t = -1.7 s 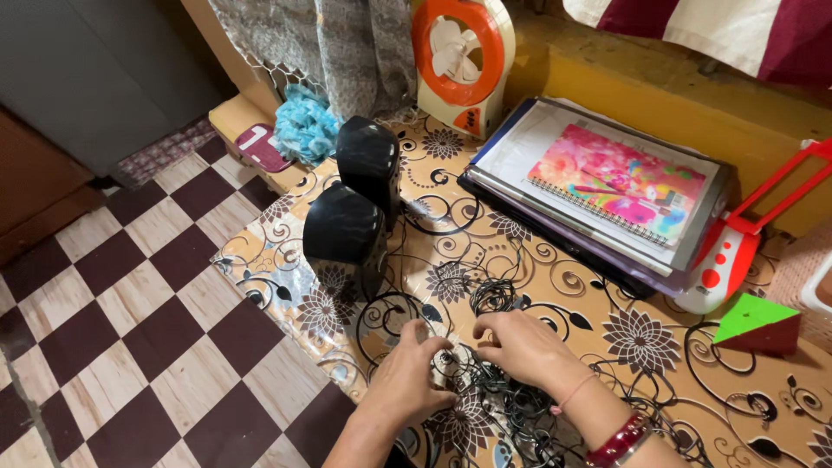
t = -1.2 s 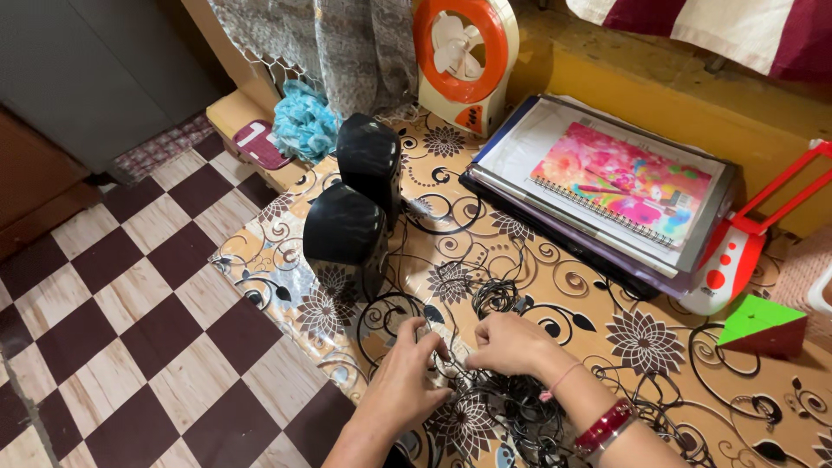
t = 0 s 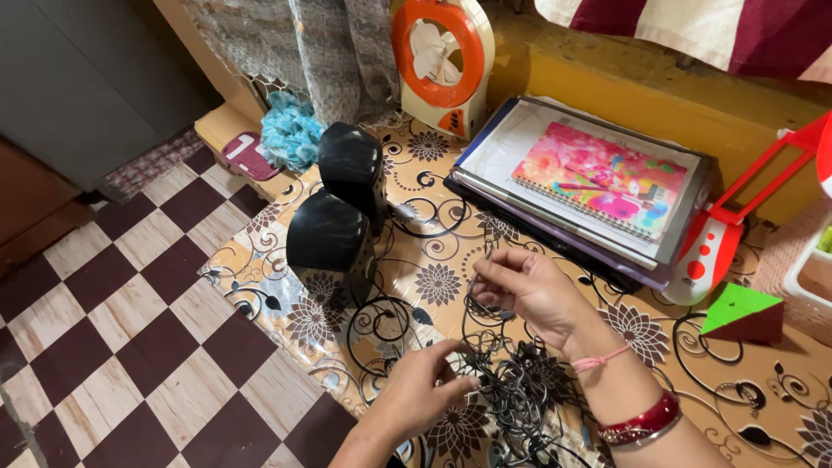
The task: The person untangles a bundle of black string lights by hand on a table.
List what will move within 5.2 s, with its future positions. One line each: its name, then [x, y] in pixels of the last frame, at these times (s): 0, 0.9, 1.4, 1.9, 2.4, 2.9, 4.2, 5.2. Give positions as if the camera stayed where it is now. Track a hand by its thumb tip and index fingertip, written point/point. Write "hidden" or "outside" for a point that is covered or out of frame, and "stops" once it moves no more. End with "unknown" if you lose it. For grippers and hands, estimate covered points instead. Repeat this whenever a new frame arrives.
tangled black string lights: [514, 380] [509, 382] [511, 392] [501, 379] [501, 376] [502, 372] [490, 379] [516, 369]
left hand: [474, 382]/[471, 357] [445, 315]/[446, 317] [465, 332]/[462, 326] [443, 344]/[424, 331] [452, 367]/[420, 333] [436, 356]/[414, 337] [408, 346]/[377, 335] [429, 310]/[407, 291]
right hand: [485, 262]/[481, 267] [471, 338]/[451, 322] [461, 350]/[437, 327] [490, 310]/[481, 310] [506, 303]/[500, 299] [502, 309]/[509, 287] [487, 379]/[488, 355] [508, 295]/[512, 250]

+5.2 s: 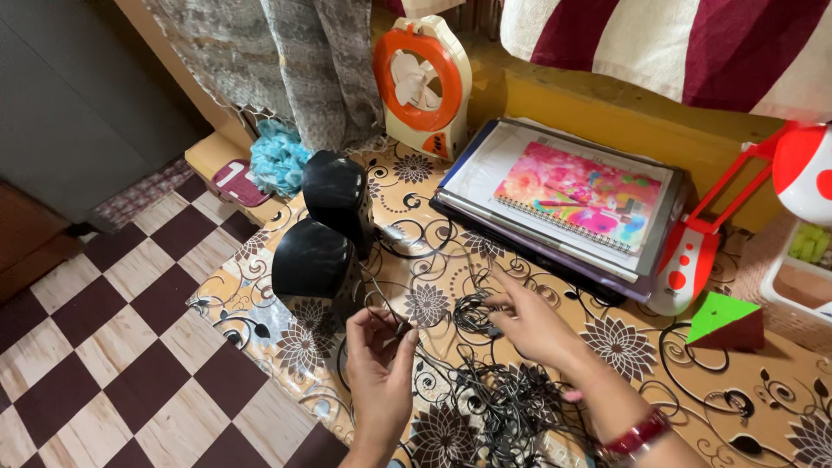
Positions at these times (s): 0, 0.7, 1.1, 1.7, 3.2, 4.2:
tangled black string lights: [501, 390] [475, 393] [472, 386] [471, 395] [482, 410] [485, 418]
left hand: [412, 334]/[389, 315] [413, 339]/[385, 320] [413, 342]/[386, 325] [424, 344]/[394, 325] [435, 346]/[429, 320] [459, 361]/[450, 340]
right hand: [491, 315]/[493, 270] [508, 434]/[507, 421] [476, 341]/[468, 280] [493, 329]/[489, 281] [468, 338]/[471, 333] [464, 329]/[466, 328]

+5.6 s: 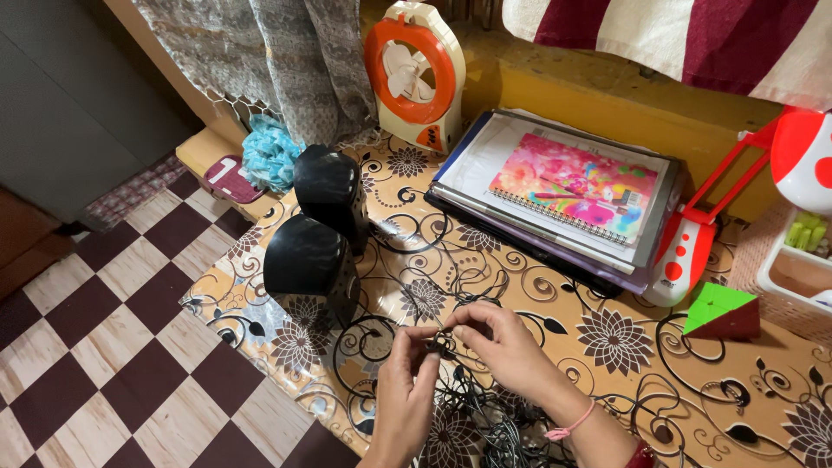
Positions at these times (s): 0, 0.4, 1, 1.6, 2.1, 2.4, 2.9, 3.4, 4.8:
left hand: [436, 351]/[436, 334] [441, 349]/[443, 334] [446, 353]/[443, 338] [449, 342]/[440, 330] [443, 345]/[439, 332] [447, 348]/[428, 317] [444, 346]/[439, 336] [415, 334]/[421, 334] [442, 341]/[426, 336]

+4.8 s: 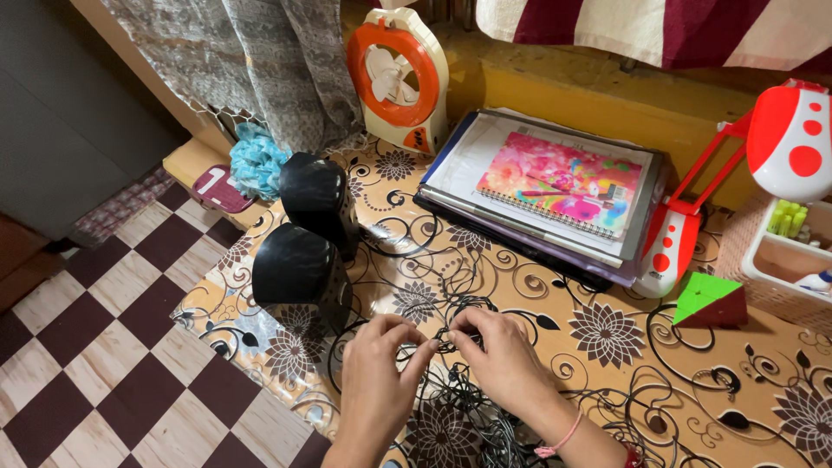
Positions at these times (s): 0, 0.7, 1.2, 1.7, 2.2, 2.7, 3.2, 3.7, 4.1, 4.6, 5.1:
left hand: [433, 344]/[417, 340] [433, 327]/[421, 331] [378, 310]/[393, 306] [363, 353]/[370, 325] [442, 339]/[477, 301] [427, 319]/[421, 316] [372, 333]/[368, 333] [371, 320]/[373, 325] [374, 335]/[393, 288] [430, 331]/[424, 326] [387, 316]/[406, 306]
right hand: [451, 335]/[457, 331] [460, 330]/[465, 329] [468, 319]/[470, 315] [467, 323]/[469, 320] [469, 334]/[471, 330] [462, 328]/[462, 318] [471, 317]/[473, 313] [458, 334]/[445, 330] [453, 329]/[455, 322] [454, 328]/[444, 332] [460, 322]/[450, 320]

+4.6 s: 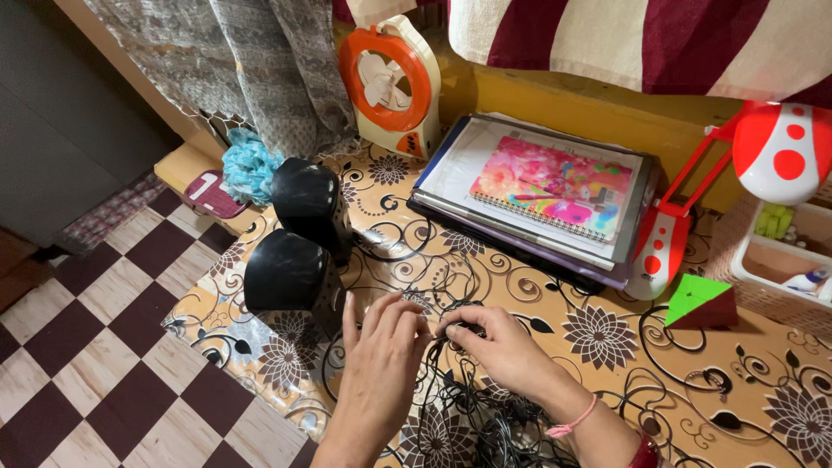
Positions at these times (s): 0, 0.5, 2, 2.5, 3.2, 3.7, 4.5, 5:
left hand: [425, 335]/[419, 330] [381, 321]/[401, 311] [416, 317]/[417, 318] [385, 349]/[388, 338] [439, 330]/[433, 328] [437, 326]/[427, 328] [435, 325]/[431, 330] [444, 339]/[443, 347]
right hand: [449, 332]/[440, 336] [455, 325]/[445, 324] [469, 321]/[464, 319] [461, 338]/[465, 324] [456, 345]/[447, 319] [460, 328]/[466, 319] [456, 320]/[451, 311] [464, 309]/[467, 309]

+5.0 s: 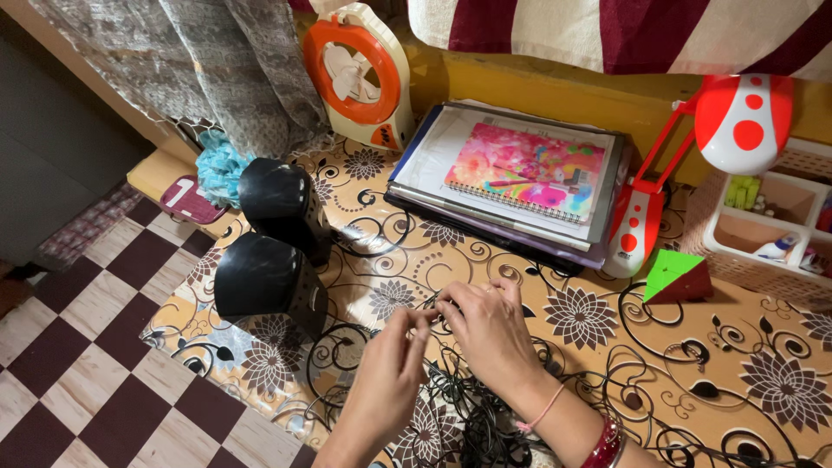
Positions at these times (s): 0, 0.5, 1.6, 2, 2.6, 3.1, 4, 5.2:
left hand: [422, 333]/[422, 341] [390, 310]/[408, 310] [430, 376]/[433, 372] [438, 361]/[434, 353] [427, 362]/[425, 336] [415, 344]/[426, 333] [411, 356]/[417, 327] [386, 345]/[410, 337]
right hand: [441, 302]/[445, 301] [440, 317]/[443, 301] [450, 314]/[446, 309] [444, 321]/[442, 313] [448, 322]/[443, 312] [448, 327]/[443, 307] [437, 330]/[440, 317] [449, 316]/[456, 311]

